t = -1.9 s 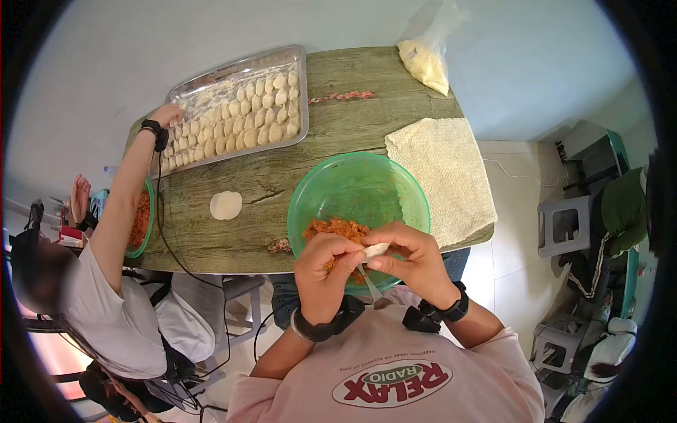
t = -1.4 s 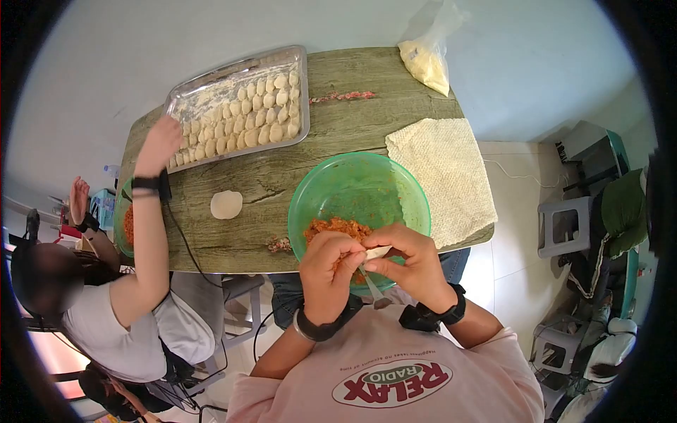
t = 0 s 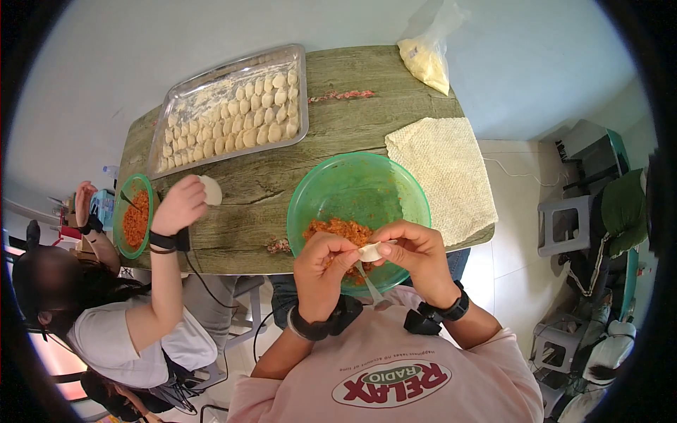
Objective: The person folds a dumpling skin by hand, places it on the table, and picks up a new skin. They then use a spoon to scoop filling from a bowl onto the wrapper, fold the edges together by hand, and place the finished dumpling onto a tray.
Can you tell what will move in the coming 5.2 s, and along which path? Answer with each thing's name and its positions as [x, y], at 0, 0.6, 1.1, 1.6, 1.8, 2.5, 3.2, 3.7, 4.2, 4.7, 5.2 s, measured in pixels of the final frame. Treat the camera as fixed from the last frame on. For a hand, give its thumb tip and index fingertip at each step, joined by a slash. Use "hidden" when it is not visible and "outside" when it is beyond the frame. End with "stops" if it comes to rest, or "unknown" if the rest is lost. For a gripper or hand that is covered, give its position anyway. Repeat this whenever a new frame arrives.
white folded dumpling: [370, 253] [363, 261] [368, 262] [361, 258] [360, 255] [350, 249] [364, 246] [368, 251] [364, 252] [359, 256] [346, 232]
left hand: [355, 252]/[351, 250] [379, 275]/[376, 219] [359, 251]/[376, 221] [350, 245]/[368, 222] [344, 242]/[363, 222] [330, 232]/[361, 226] [348, 225]/[382, 223] [350, 231]/[387, 228] [345, 229]/[383, 225] [346, 231]/[376, 229] [313, 227]/[365, 210]
right hand: [381, 249]/[376, 243] [382, 246]/[371, 244] [377, 248]/[365, 247] [372, 243]/[364, 246] [372, 245]/[362, 245] [375, 236]/[369, 230] [392, 232]/[380, 238] [369, 224]/[349, 240] [361, 228]/[349, 237] [353, 234]/[346, 233] [379, 219]/[342, 216]

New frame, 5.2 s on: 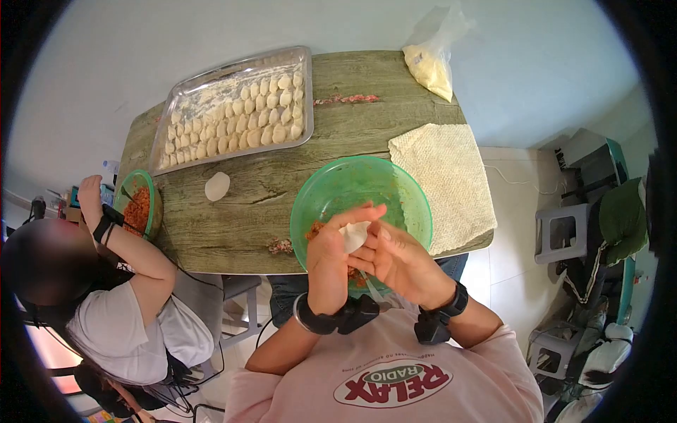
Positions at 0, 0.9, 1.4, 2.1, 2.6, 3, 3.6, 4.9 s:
white folded dumpling: [354, 235] [375, 235] [373, 235] [369, 238] [365, 238] [358, 239] [353, 241] [370, 252]
left hand: [323, 229]/[372, 213] [363, 245]/[363, 231] [361, 243]/[359, 234] [359, 249]/[356, 226] [343, 235]/[349, 209] [329, 230]/[362, 215] [328, 225]/[364, 211] [351, 231]/[385, 229]
right hand: [386, 223]/[349, 219] [408, 211]/[368, 217] [402, 214]/[365, 217] [399, 218]/[365, 216] [389, 232]/[362, 217] [368, 248]/[355, 228] [358, 258]/[352, 225] [371, 228]/[348, 230]

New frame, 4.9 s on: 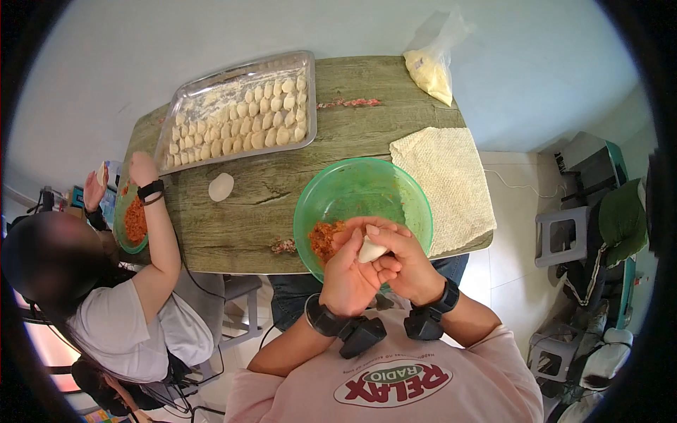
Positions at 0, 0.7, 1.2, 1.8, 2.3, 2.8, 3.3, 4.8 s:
white folded dumpling: [371, 250] [369, 260] [343, 230] [266, 199] [279, 225] [301, 257] [255, 256] hidden
left hand: [353, 229]/[386, 227] [358, 238]/[386, 233] [345, 229]/[357, 209] [266, 201]/[270, 181] [274, 233]/[279, 210] [294, 263]/[302, 239] [245, 262]/[257, 237] [235, 95]/[231, 100]
right hand: [372, 225]/[351, 228] [363, 236]/[345, 246] [432, 200]/[400, 191] [486, 223]/[489, 212] [487, 228]/[490, 216] [499, 271]/[499, 257] [504, 268]/[497, 258] [515, 251]/[510, 243]

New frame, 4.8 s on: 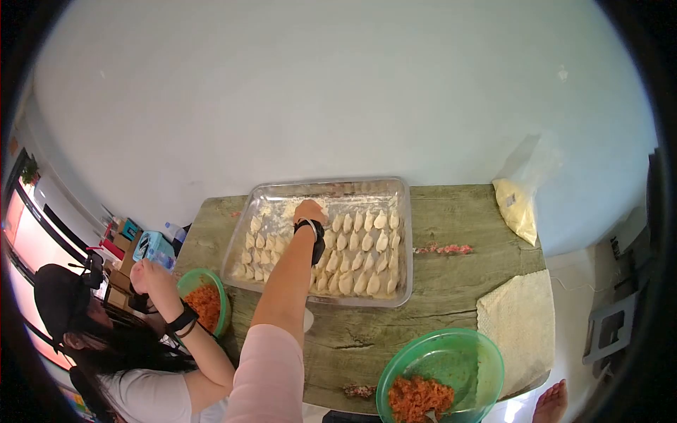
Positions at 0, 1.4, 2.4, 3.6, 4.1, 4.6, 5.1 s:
cream woven towel: [516, 330] [516, 330] [524, 308] [521, 295] [519, 301] [523, 300] [522, 310]
left hand: [320, 214]/[314, 217] [336, 371]/[347, 333] [366, 415]/[373, 396] [360, 413]/[367, 399] [356, 411]/[362, 398] stops
right hand: [563, 389]/[561, 384] [484, 409]/[489, 402] [532, 357]/[556, 328] [551, 303]/[551, 296] [523, 333]/[524, 328] [516, 334]/[508, 331] [507, 355]/[501, 354]

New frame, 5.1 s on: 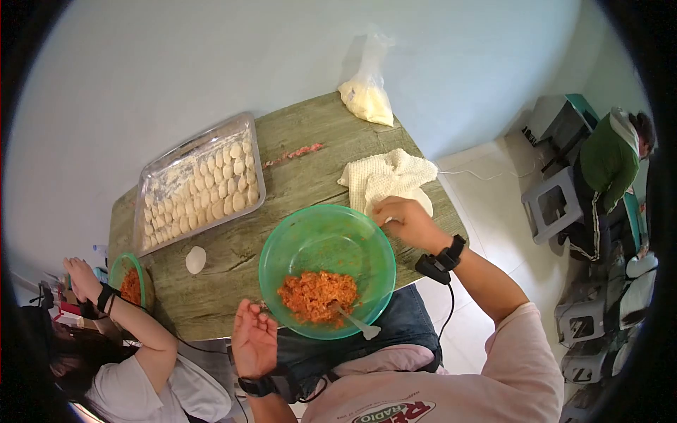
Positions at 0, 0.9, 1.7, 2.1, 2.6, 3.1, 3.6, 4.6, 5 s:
cream woven towel: [385, 178] [385, 182] [380, 181] [378, 184] [377, 183] [378, 183] [382, 188] stops
round dumpling wrapper: [421, 202] [419, 210] [407, 212] [412, 223] [399, 211] [410, 217] [415, 237] [243, 326] [237, 328]
metal spoon: [357, 321] [357, 321] [357, 321] [357, 321] [357, 321] [357, 321] [357, 321] [357, 321] [344, 312]
left hand: [242, 315]/[244, 300] [245, 323]/[245, 309] [246, 327]/[246, 314] [247, 326]/[246, 313] [248, 328]/[246, 312] [252, 329]/[251, 312] [254, 329]/[253, 315] [273, 316]/[277, 295] [265, 321]/[268, 302]
right hand: [387, 224]/[379, 224] [419, 209]/[421, 196] [395, 188]/[396, 174] [409, 198]/[410, 194] [382, 192]/[379, 176] [401, 196]/[402, 189] [410, 206]/[409, 205] [386, 325]/[356, 328] [353, 326]/[344, 316]

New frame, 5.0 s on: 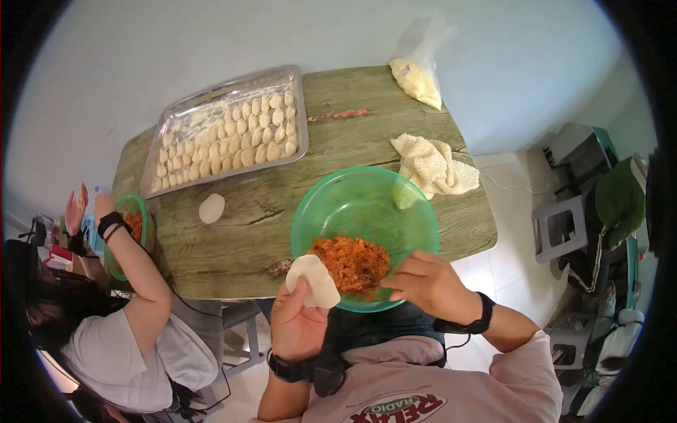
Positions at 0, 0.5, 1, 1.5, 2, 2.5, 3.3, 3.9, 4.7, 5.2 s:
round dumpling wrapper: [313, 281] [316, 283] [318, 285] [322, 285] [323, 284] [328, 284] [346, 282] [360, 280] stops
metal spoon: [379, 284] [399, 257] [406, 266] [402, 276] [407, 278] [412, 261] [390, 283] [403, 278] [409, 270] [388, 289]
left hand: [298, 283]/[304, 262] [301, 283]/[307, 263] [305, 284]/[311, 265] [308, 285]/[315, 267] stops
right hand: [395, 300]/[387, 286] [418, 266]/[416, 260] [425, 267]/[422, 263] [424, 278]/[418, 276] [430, 268]/[421, 275] [448, 245]/[433, 252] [426, 307]/[417, 295] [454, 269]/[441, 270] [453, 261]/[444, 262] [428, 303]/[425, 291]

